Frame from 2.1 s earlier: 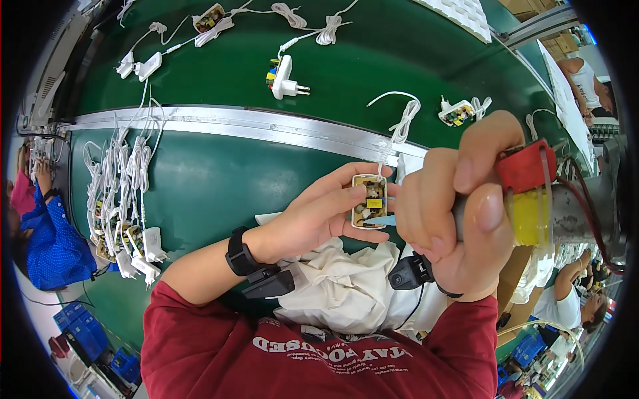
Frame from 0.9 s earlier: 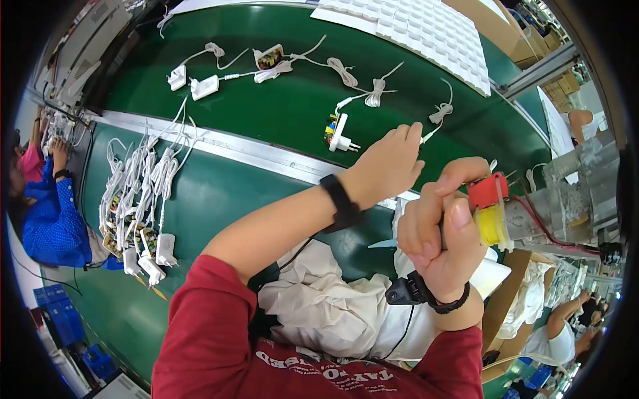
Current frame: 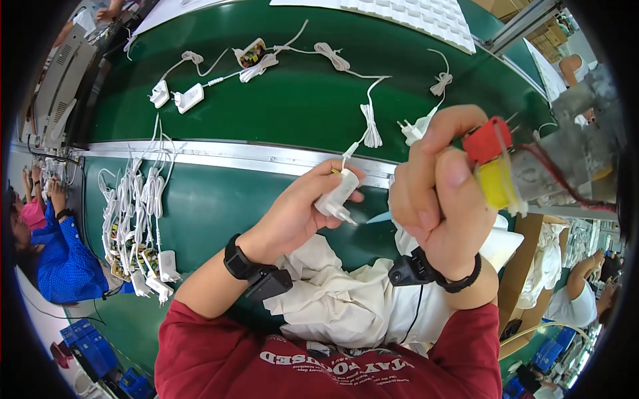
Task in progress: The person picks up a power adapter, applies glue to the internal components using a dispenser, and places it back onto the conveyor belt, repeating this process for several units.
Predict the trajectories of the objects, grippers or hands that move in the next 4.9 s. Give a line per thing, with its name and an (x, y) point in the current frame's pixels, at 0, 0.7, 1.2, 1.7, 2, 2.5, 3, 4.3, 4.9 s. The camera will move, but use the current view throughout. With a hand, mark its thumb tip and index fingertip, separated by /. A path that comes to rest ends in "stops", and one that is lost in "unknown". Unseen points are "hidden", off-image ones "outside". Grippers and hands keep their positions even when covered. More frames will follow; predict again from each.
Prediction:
glue dispenser with blue nozzle: (491, 184) (523, 168) (522, 155) (523, 149) (507, 162) (493, 168) (486, 196) (418, 201) (402, 190)
white power adapter with cord: (337, 193) (352, 215) (330, 215) (320, 213) (317, 222) (303, 222) (277, 203) (255, 198) (416, 105)
left hand: (339, 172)/(352, 174) (369, 211)/(368, 195) (352, 197)/(372, 184) (359, 210)/(371, 188) (364, 229)/(374, 201) (362, 235)/(372, 206) (340, 203)/(359, 183) (323, 198)/(352, 189) (438, 140)/(449, 108)
right hand: (451, 152)/(429, 142) (500, 121)/(463, 113) (501, 107)/(459, 102) (499, 98)/(461, 93) (480, 109)/(441, 105) (455, 115)/(435, 127) (443, 137)/(422, 144) (356, 172)/(371, 148) (354, 173)/(356, 154)

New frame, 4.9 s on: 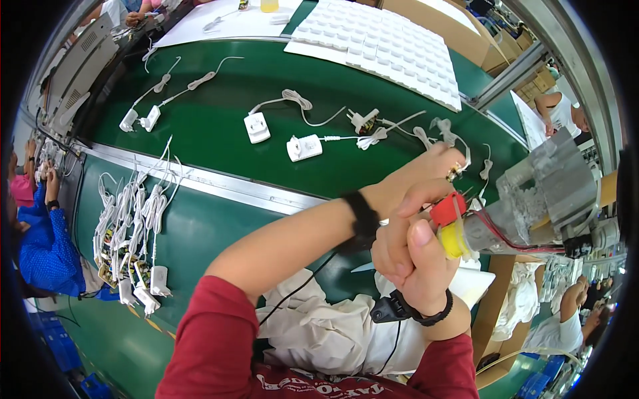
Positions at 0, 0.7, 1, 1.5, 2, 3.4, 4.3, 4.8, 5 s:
glue dispenser with blue nozzle: (452, 239) (453, 227) (456, 235) (461, 247) hidden (560, 233) (492, 180) (471, 199) (467, 202)
white power adapter with cord: (365, 122) (339, 142) (328, 151) (310, 166) hidden hidden hidden hidden hidden
white power adapter with cord: (305, 148) (305, 148) (328, 163) (295, 211) hidden hidden hidden hidden hidden
white power adapter with cord: (257, 127) (257, 127) (257, 127) (257, 127) (257, 127) (410, 213) (405, 233) (387, 232) (381, 231)
left hand: (453, 198)/(464, 169) (332, 127)/(333, 117) (331, 163)/(327, 139) (314, 167)/(305, 148) unknown
right hand: (421, 226)/(408, 209) (417, 206)/(406, 191) unknown

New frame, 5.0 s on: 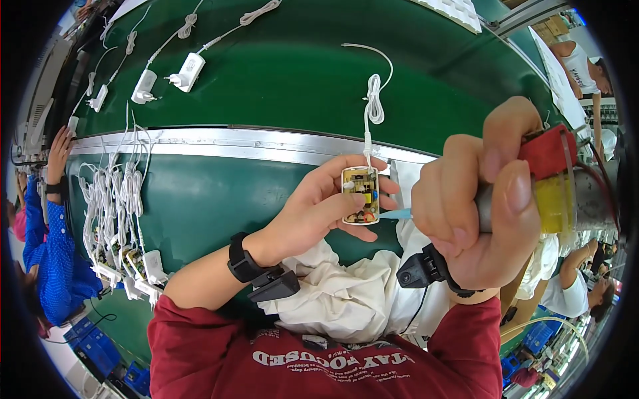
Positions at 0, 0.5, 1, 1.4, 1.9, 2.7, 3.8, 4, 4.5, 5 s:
glue dispenser with blue nozzle: (547, 203) (529, 226) (593, 276) hidden hidden (563, 164) (485, 174) (451, 179) (590, 234) hidden
white power adapter with cord: (360, 196) (372, 203) (372, 199) (405, 86) (405, 86) (405, 86) (405, 86) (405, 86) (405, 86) hidden
white power adapter with cord: (190, 72) (190, 72) (190, 72) (190, 72) (346, 269) (374, 216) (328, 179) (320, 180) (342, 197) hidden
white power adapter with cord: (145, 86) (145, 86) (145, 86) (145, 86) (145, 86) (145, 86) (145, 86) (145, 86) (145, 86) (253, 143)
left hand: (363, 196)/(382, 165) (362, 196)/(387, 169) (374, 204)/(395, 167) (374, 68)/(364, 8) (331, 201)/(361, 163) (379, 228)/(400, 184) (337, 180)/(363, 155) (329, 180)/(360, 155) (360, 193)/(383, 153) (254, 35)/outside
right hand: (509, 160)/(482, 158) (505, 203)/(472, 176) (591, 222)/(521, 133) unknown

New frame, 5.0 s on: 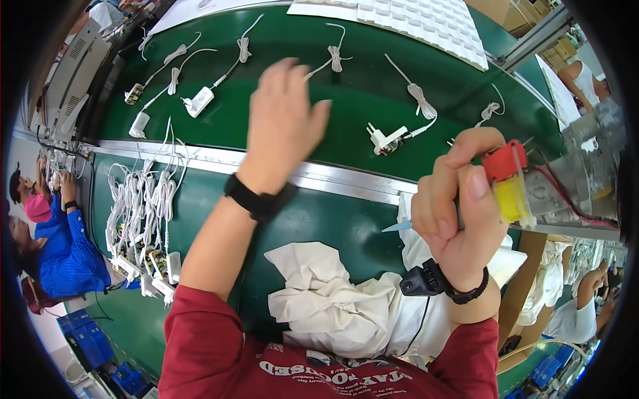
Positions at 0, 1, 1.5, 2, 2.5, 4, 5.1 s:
glue dispenser with blue nozzle: (507, 199) (483, 139) (473, 138) (459, 148) (449, 152) (577, 226) (538, 172)
white power adapter with cord: (260, 126) (383, 201) (381, 195) (369, 182) (363, 180) hidden (491, 136)
white power adapter with cord: (200, 101) (200, 101) (200, 101) (200, 101) (200, 101) hidden (404, 230)
left hand: (319, 95)/(309, 70) (389, 210)/(400, 186) (384, 207)/(398, 181) (372, 190)/(386, 168) (366, 187)/(381, 168) (377, 92)/(366, 60) (421, 233)/(434, 205)
right hand: (481, 164)/(454, 155) (462, 109)/(452, 123) (454, 113)/(446, 125) (438, 126)/(433, 135) (429, 127)/(428, 139) (567, 199)/(530, 166) (516, 138)/(506, 154)

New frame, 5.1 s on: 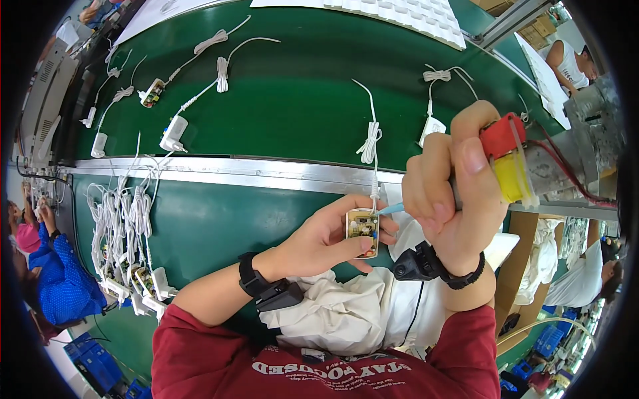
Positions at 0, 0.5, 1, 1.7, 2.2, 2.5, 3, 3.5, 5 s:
glue dispenser with blue nozzle: (509, 178) (501, 198) (485, 210) (476, 225) (505, 233) (506, 232) (512, 209) (517, 188) (513, 230)
white power adapter with cord: (361, 233) (351, 219) (337, 216) (343, 220) (364, 172) (376, 128) stops
white power adapter with cord: (174, 134) (174, 134) (174, 134) (174, 134) (174, 134) (174, 134) (287, 180) (361, 249) (345, 235)
left hand: (372, 241)/(387, 206) (363, 226)/(376, 196) (353, 212)/(369, 188) (352, 210)/(377, 189) (382, 172)/(382, 140) (341, 126)/(326, 85) (298, 153)/(287, 144) (372, 248)/(385, 214) (355, 215)/(372, 192)
right hand: (471, 131)/(460, 151) (467, 149)/(447, 151) (451, 170)/(438, 172) (444, 205)/(427, 184) (468, 218)/(436, 171) (473, 205)/(441, 169) (479, 171)/(442, 152) (486, 136)/(459, 146) (489, 183)/(462, 185)

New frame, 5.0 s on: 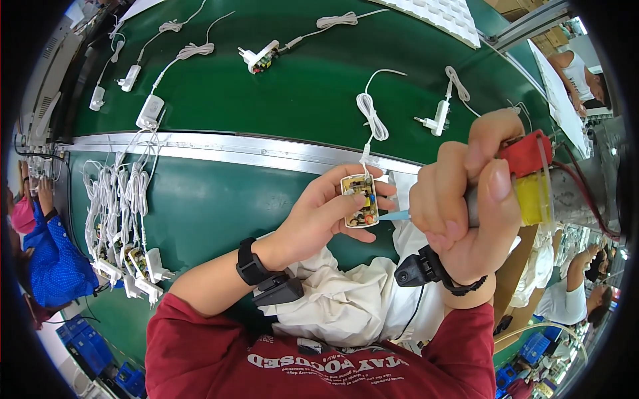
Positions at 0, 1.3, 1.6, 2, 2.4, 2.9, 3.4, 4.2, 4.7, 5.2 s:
glue dispenser with blue nozzle: (526, 199) (500, 196) (478, 186) (507, 164) (510, 173) (514, 174) (501, 197) (504, 213) (509, 189) (489, 182)
white power adapter with cord: (359, 200) hidden (376, 116) (376, 116) (376, 116) (376, 116) (376, 116) (376, 116) (376, 116) hidden
white power adapter with cord: (262, 57) (262, 57) (308, 63) (345, 206) (348, 219) (341, 213) (326, 198) (343, 200) (352, 201) (382, 91)
left hand: (362, 193)/(379, 172) (376, 115)/(374, 84) (313, 76)/(306, 59) (354, 212)/(363, 183) (355, 230)/(373, 192) (351, 225)/(369, 190) (341, 197)/(358, 169) unknown
right hand: (504, 149)/(477, 155) (479, 166)/(445, 135) (450, 152)/(423, 134) (475, 119)/(442, 109) (470, 123)/(456, 133) (479, 120)/(455, 124) (465, 145)/(443, 153) (476, 178)/(454, 172) (485, 140)/(435, 105) (459, 143)/(425, 119)

